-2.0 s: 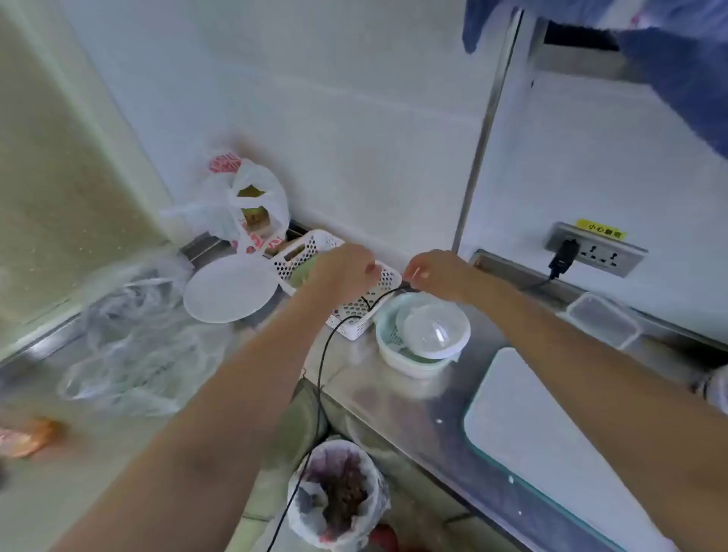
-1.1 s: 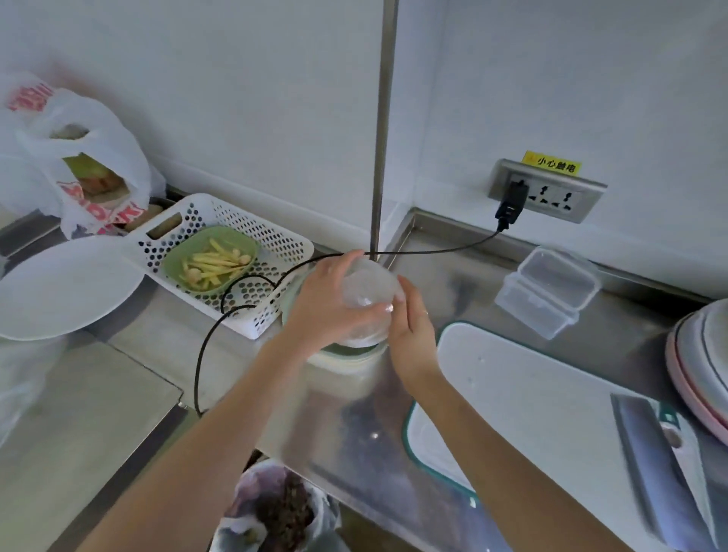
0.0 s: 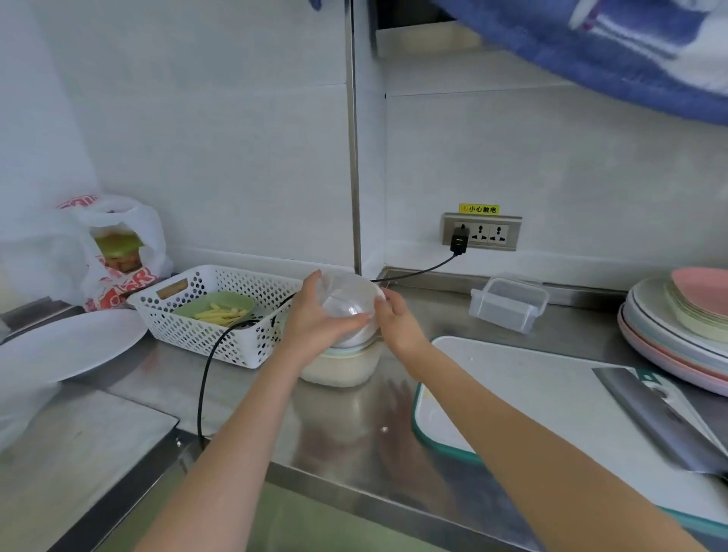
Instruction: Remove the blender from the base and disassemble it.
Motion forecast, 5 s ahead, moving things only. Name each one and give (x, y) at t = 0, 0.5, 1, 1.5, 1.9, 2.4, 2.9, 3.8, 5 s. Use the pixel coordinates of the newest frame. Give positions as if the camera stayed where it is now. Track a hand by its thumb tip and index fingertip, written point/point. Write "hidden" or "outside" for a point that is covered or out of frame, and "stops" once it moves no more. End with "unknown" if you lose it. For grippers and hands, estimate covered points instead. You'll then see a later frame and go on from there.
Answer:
clear plastic chopper cup: (345, 296) (306, 270) (339, 293) (473, 282) (542, 389) (534, 395) stops
white round chopper lid: (359, 324) (359, 304) (362, 305) (372, 307) (372, 307) (372, 307) (358, 308) (444, 362) (453, 395)
chopper blade with white shaft: hidden (321, 334) (321, 334) (321, 334) (321, 334) (319, 336) (318, 338) (382, 266) (533, 338)
left hand: (371, 312)/(321, 269) (335, 284)/(281, 249) (356, 329)/(330, 256) (454, 265)/(462, 284) (476, 360)/(483, 361) (349, 315)/(353, 303) (314, 315)/(308, 315) (366, 244)/(362, 241) (528, 323)/(524, 316)
right hand: (379, 293)/(376, 288) (384, 289)/(388, 280) (378, 281)/(384, 276) (488, 291)/(493, 260) (591, 381)/(567, 351) (496, 305)/(491, 284) (374, 298)/(391, 309) (471, 363)/(444, 343) (534, 308)/(524, 315)

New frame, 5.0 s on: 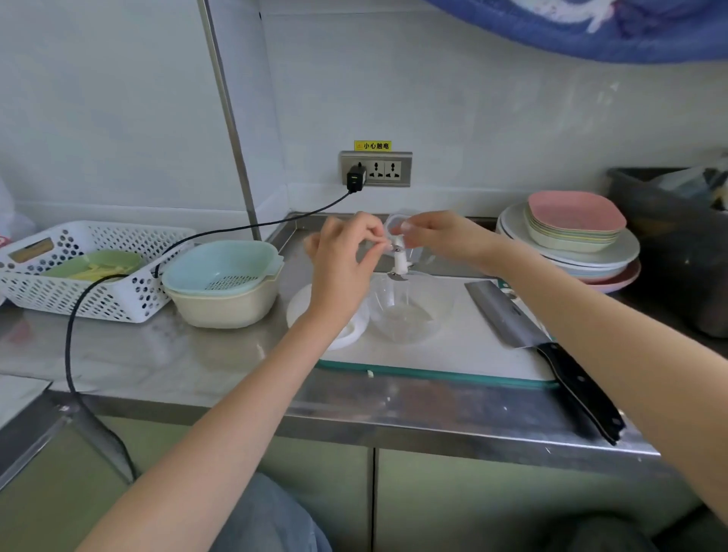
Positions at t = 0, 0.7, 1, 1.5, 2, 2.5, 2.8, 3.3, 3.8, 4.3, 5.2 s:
clear plastic chopper cup: (406, 307) (415, 305) (416, 302) (413, 306) (413, 307) (415, 309) (416, 308) (415, 307) (419, 296) (429, 286) (438, 300)
chopper blade with white shaft: (399, 257) (416, 301) (414, 306) (415, 311) (414, 312) (415, 310) (409, 311) (411, 310) (420, 287) (434, 292) (436, 289)
left hand: (390, 243)/(383, 235) (422, 329)/(374, 250) (427, 328)/(366, 259) (428, 328)/(373, 267) (429, 327)/(381, 271) (430, 328)/(379, 271) (430, 328)/(379, 272) (429, 330)/(382, 274) (424, 341)/(394, 252) (459, 325)/(408, 255) (458, 341)/(414, 267)
right hand: (401, 230)/(394, 238) (423, 293)/(417, 288) (421, 297)/(414, 295) (412, 299)/(404, 297) (411, 299)/(405, 296) (408, 302)/(416, 299) (412, 302)/(405, 301) (411, 300)/(404, 298) (434, 279)/(424, 275) (441, 284)/(430, 278) (447, 285)/(439, 279)

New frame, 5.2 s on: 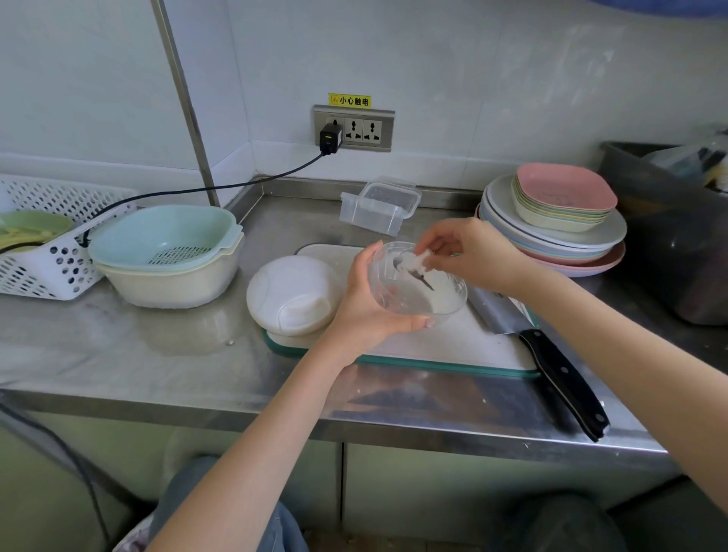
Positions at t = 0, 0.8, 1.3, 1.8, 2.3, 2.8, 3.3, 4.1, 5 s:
clear plastic chopper cup: (416, 282) (408, 283) (420, 291) (420, 289) (420, 287) (420, 306) (426, 310) (372, 301) (362, 285)
white round chopper lid: (295, 294) (295, 294) (295, 294) (272, 301) (339, 221) (401, 281) (413, 285) (379, 287) (360, 257)
chopper blade with white shaft: (414, 269) (406, 294) (418, 294) (415, 294) (411, 294) hidden hidden hidden hidden
left hand: (436, 328)/(391, 243) (438, 327)/(389, 246) (430, 324)/(376, 254) unknown
right hand: (426, 264)/(418, 257) (411, 284)/(405, 277) (407, 266)/(423, 283) (251, 331)/(253, 255) (338, 256)/(329, 177) (365, 301)/(366, 249) (371, 286)/(367, 231) (332, 258)/(329, 214) (317, 228)/(347, 204)

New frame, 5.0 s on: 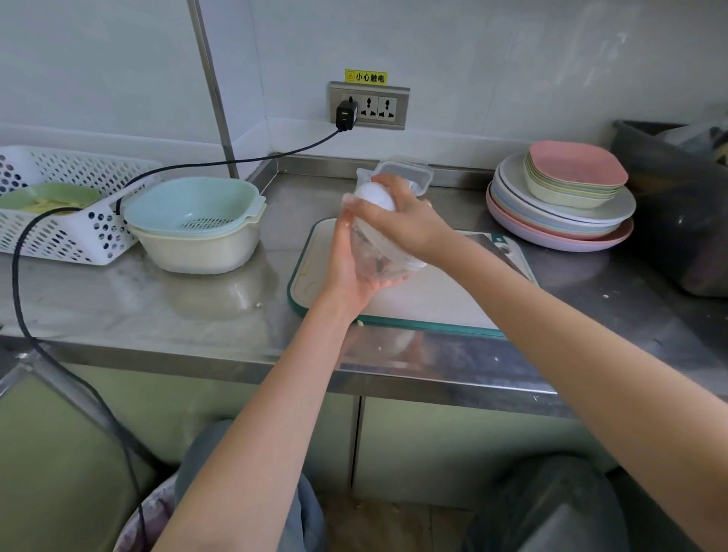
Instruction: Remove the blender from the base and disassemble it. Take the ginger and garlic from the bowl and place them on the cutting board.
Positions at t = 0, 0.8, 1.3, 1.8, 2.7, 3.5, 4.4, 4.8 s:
clear plastic chopper cup: (381, 253) (320, 215) (287, 212) stops
white round chopper lid: (387, 219) (313, 185) (284, 187) stops
green square bowl: (48, 199) (48, 199) (48, 199) (48, 199) (39, 198) (354, 208) (380, 237) (374, 233)
bunch of ginger strips: (50, 206) (50, 206) (50, 206) (50, 206) (50, 206) (348, 208) (380, 243) (394, 200)
peeled garlic clove: hidden hidden hidden hidden hidden (339, 235) (377, 263) (369, 260)
left hand: (354, 198)/(392, 206) (248, 245)/(258, 235) (258, 243)/(257, 233) outside outside (300, 172)/(320, 189) (341, 203)/(354, 216) (327, 204)/(336, 216)
right hand: (344, 194)/(368, 175) (277, 188)/(312, 167) (284, 168)/(282, 169) (76, 138)/(70, 140) (78, 185)/(70, 185) (393, 194)/(408, 221) (379, 245)/(377, 227) (392, 207)/(393, 203)

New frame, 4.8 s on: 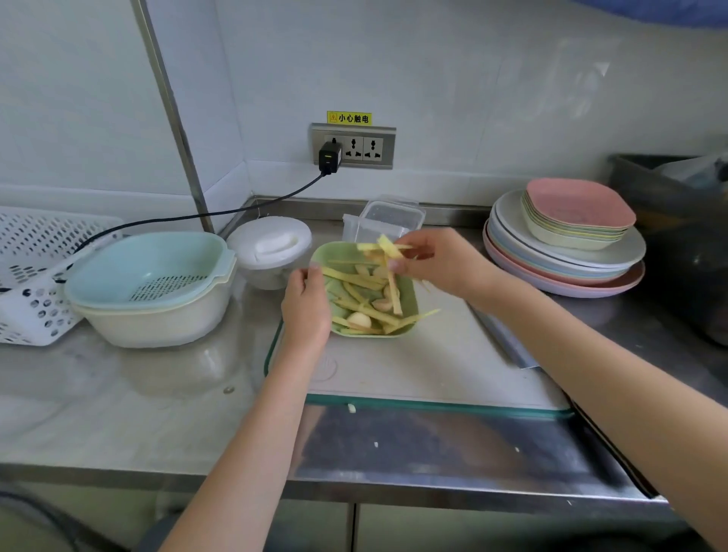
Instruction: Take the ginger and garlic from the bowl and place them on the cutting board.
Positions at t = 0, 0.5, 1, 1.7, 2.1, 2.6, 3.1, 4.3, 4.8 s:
green square bowl: (364, 289) (333, 276) (328, 270) (344, 274) (343, 274) (353, 278) stops
bunch of ginger strips: (386, 257) (424, 308) (410, 328) (404, 344) stops
peeled garlic clove: (382, 305) (351, 289) (351, 282) (367, 292) (377, 298) hidden hidden (443, 349) (443, 349)
peeled garlic clove: hidden (324, 257) (321, 251) (340, 251) (341, 251) (363, 235) (386, 219) (428, 306) (444, 348)
peeled garlic clove: (359, 321) (335, 307) (336, 301) (345, 308) stops
left hand: (310, 261)/(321, 272) (275, 258)/(289, 266) (271, 261)/(283, 268) (286, 259)/(304, 265) (286, 258)/(303, 267) (296, 258)/(311, 270) (290, 259)/(305, 269) stops
right hand: (383, 264)/(384, 260) (415, 306)/(416, 302) (424, 334)/(413, 313) (372, 293)/(354, 284) (376, 299)/(372, 291) (345, 251)/(354, 246) (374, 223)/(375, 216) (418, 300)/(417, 296) (441, 354)/(443, 337)

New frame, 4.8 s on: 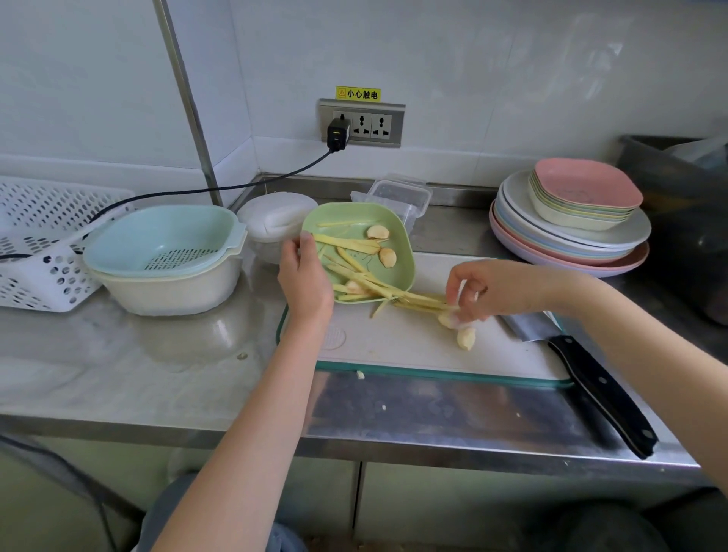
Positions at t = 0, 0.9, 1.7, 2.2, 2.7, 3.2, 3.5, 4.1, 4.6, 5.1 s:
green square bowl: (358, 252) (356, 253) (363, 260) (354, 256) (355, 256) (355, 257) (354, 257) (354, 257) (322, 233) outside
peeled garlic clove: (450, 319) hidden (451, 308) (451, 308) (451, 308) (454, 298) hidden hidden hidden (437, 328)
peeled garlic clove: (355, 287) (359, 285) (363, 293) (427, 303) (427, 303) (427, 303) (425, 303) (379, 266) (335, 242) outside
left hand: (303, 232)/(316, 240) (302, 236)/(318, 243) (317, 237)/(330, 248) (299, 239)/(313, 246) (300, 237)/(312, 245) (300, 239)/(313, 246) (301, 238)/(313, 246) (302, 241)/(317, 251) (251, 226)/(274, 223) outside
right hand: (447, 326)/(449, 310) (392, 270)/(388, 259) (368, 294)/(354, 283) (432, 298)/(427, 292) (447, 275)/(444, 267) (451, 299)/(454, 296) (429, 300)/(423, 288) (381, 254)/(373, 242) (390, 201)/(384, 205) outside

